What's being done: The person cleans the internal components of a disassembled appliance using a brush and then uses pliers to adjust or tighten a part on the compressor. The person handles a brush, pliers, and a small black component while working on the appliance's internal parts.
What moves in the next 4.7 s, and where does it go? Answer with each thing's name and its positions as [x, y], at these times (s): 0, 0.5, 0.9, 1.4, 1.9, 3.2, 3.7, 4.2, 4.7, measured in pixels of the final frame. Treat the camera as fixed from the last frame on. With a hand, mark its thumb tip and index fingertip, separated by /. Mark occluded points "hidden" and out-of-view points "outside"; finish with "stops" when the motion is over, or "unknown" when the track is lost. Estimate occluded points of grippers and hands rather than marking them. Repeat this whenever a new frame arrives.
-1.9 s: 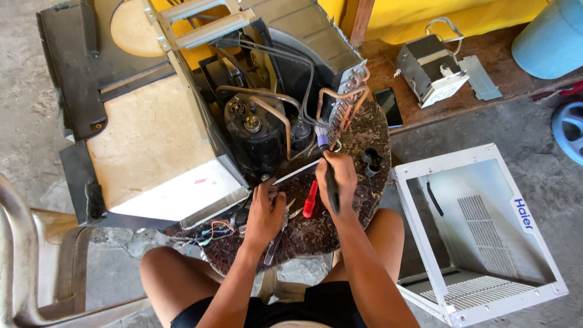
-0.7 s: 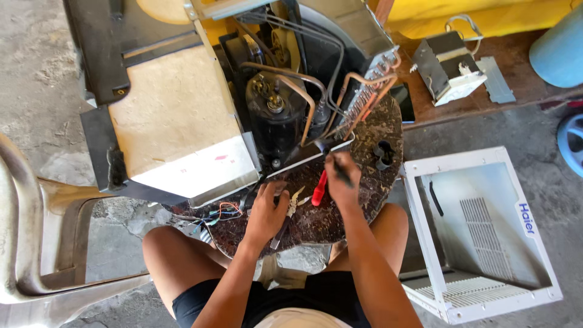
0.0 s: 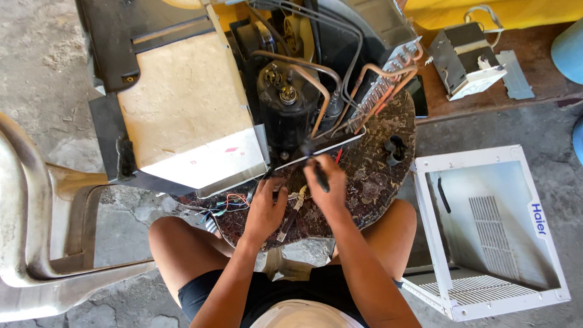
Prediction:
black-handled brush with purple ferrule: [317, 170] [320, 172] [332, 157] [244, 21] [312, 21] [377, 24] [376, 44] [365, 40] [363, 48]
left hand: [283, 189]/[281, 181] [281, 188]/[280, 181] [300, 185]/[270, 154] [310, 166]/[276, 138] [306, 159]/[274, 136] [310, 145]/[266, 128] [309, 161]/[281, 141] [309, 167]/[307, 175] [310, 179]/[310, 191]
right hand: [311, 165]/[312, 163] [313, 165]/[317, 160] [319, 136]/[325, 153] [228, 33]/[246, 56] [279, 16]/[284, 36] [343, 19]/[353, 48] [346, 38]/[357, 65] [338, 33]/[335, 51] [337, 45]/[337, 63]

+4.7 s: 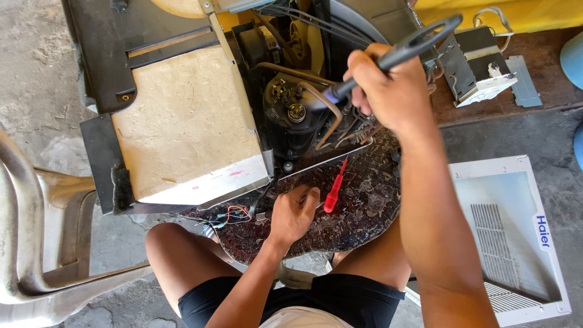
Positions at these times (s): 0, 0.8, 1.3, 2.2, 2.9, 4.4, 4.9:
black-handled brush with purple ferrule: [381, 64] [401, 166] [359, 153] [289, 130] [264, 25] [309, 29] [303, 48]
left hand: [313, 191]/[312, 203] [305, 200]/[294, 177] [305, 203]/[298, 184] [304, 205]/[297, 186] [304, 206]/[298, 188] [301, 203]/[295, 186] [300, 202]/[295, 186]
right hand: [352, 58]/[350, 77] [386, 124]/[380, 143] [347, 125]/[348, 142] [248, 109]/[277, 119] [241, 27]/[265, 53] [285, 28]/[307, 57] [273, 39]/[303, 70]

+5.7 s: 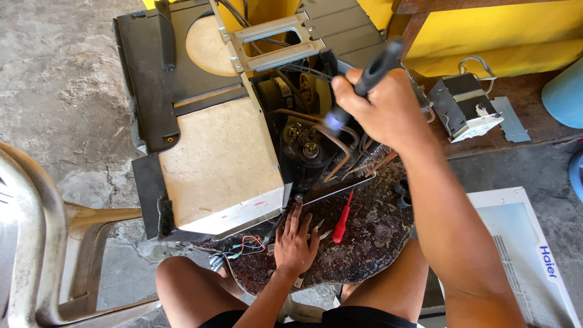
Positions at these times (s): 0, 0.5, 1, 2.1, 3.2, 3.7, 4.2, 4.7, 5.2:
black-handled brush with purple ferrule: [363, 87] [374, 121] [388, 129] [347, 226] stops
black plastic terminal cover: [402, 192] [402, 192] [402, 192] [402, 192] [402, 192] [404, 197] [373, 221] [347, 221] [356, 221]
left hand: [314, 230]/[309, 213] [314, 230]/[308, 213] [314, 229]/[308, 213] [311, 228]/[307, 212] [312, 179]/[300, 163] [348, 228]/[345, 210] [343, 218]/[351, 212] [337, 222]/[336, 204] [353, 233]/[359, 208]
right hand: [335, 84]/[355, 111] [357, 113]/[370, 129] [365, 117]/[376, 140] [381, 210]/[387, 213] [410, 212]/[416, 211] [384, 208]/[408, 204] [358, 236]/[376, 225] [371, 221]/[349, 214] [337, 214]/[330, 210]

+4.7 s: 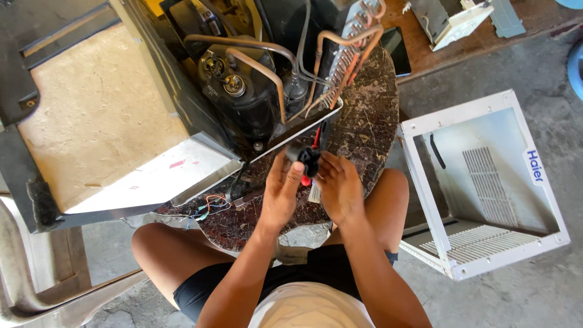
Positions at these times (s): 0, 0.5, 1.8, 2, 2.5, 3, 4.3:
black plastic terminal cover: [305, 160] [317, 159] [273, 187] [270, 192] [267, 184] [276, 154] [217, 69]
left hand: [298, 163]/[299, 144] [319, 173]/[320, 144] [264, 182]/[268, 167] [259, 182]/[271, 169] [285, 211]/[259, 157] [280, 183]/[255, 156] [266, 85]/[188, 63]
right hand: [344, 157]/[321, 153] [309, 156]/[302, 152] [348, 149]/[354, 143] [373, 137]/[369, 140] [355, 157]/[351, 161] [315, 172]/[308, 147] [250, 101]/[243, 62]

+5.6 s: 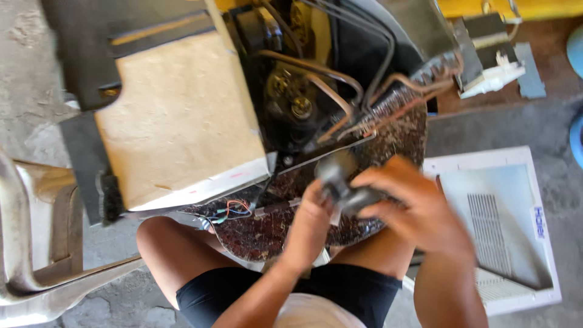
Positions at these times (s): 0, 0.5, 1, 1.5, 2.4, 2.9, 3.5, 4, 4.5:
black-handled brush with purple ferrule: hidden [342, 189] [346, 187] [305, 267] [299, 271] [310, 223] [293, 245] [267, 285] [286, 284]
black plastic terminal cover: [344, 185] [289, 209] [259, 227] [251, 223] [245, 228] [246, 239] [241, 235] [239, 222] [241, 225]
left hand: [305, 197]/[326, 166] [262, 192]/[283, 190] [230, 214]/[252, 212] [226, 213]/[244, 210] [219, 220]/[235, 201] [229, 219]/[248, 208] [227, 220]/[245, 211] [224, 208]/[228, 202] [222, 207]/[235, 208]
right hand: [357, 211]/[355, 180] [331, 183]/[351, 187] [347, 183]/[354, 189] [293, 241]/[298, 239] [286, 246]/[288, 244] [294, 201]/[301, 211] [276, 226]/[285, 236] [257, 262]/[264, 263] [275, 258]/[280, 259]

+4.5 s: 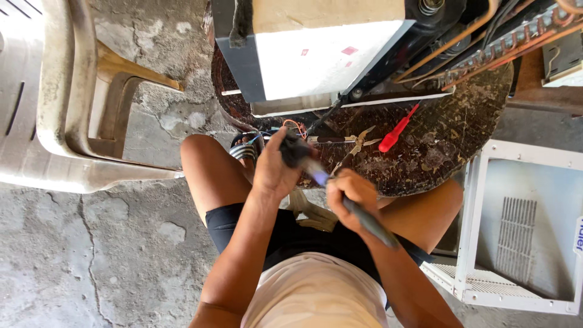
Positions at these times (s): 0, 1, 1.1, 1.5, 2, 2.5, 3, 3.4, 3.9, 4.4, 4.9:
black-handled brush with purple ferrule: [346, 199] [386, 198] [382, 197] [373, 201] [384, 191] [392, 167] [378, 178] [380, 192] [380, 189] [399, 155] [415, 154]
black plastic terminal cover: [294, 151] [297, 161] [297, 159] [296, 159] [303, 175] [301, 175] [301, 174] [299, 165] [294, 160] [301, 175] [298, 175]
left hand: [281, 128]/[292, 134] [301, 136]/[310, 137] [302, 134]/[311, 136] [298, 133]/[306, 137] [308, 146]/[323, 152] [297, 147]/[314, 153] [296, 147]/[314, 153] [290, 138]/[310, 144] [281, 137]/[301, 133] [285, 158]/[303, 139] [283, 155]/[300, 147]
right hand: [331, 181]/[335, 184] [362, 180]/[367, 190] [360, 183]/[364, 190] [350, 184]/[357, 192] [361, 176]/[366, 187] [365, 148]/[367, 157] [363, 160]/[365, 173] [357, 176]/[358, 186] [358, 173]/[360, 184] [376, 137]/[376, 155] [407, 140]/[402, 146]

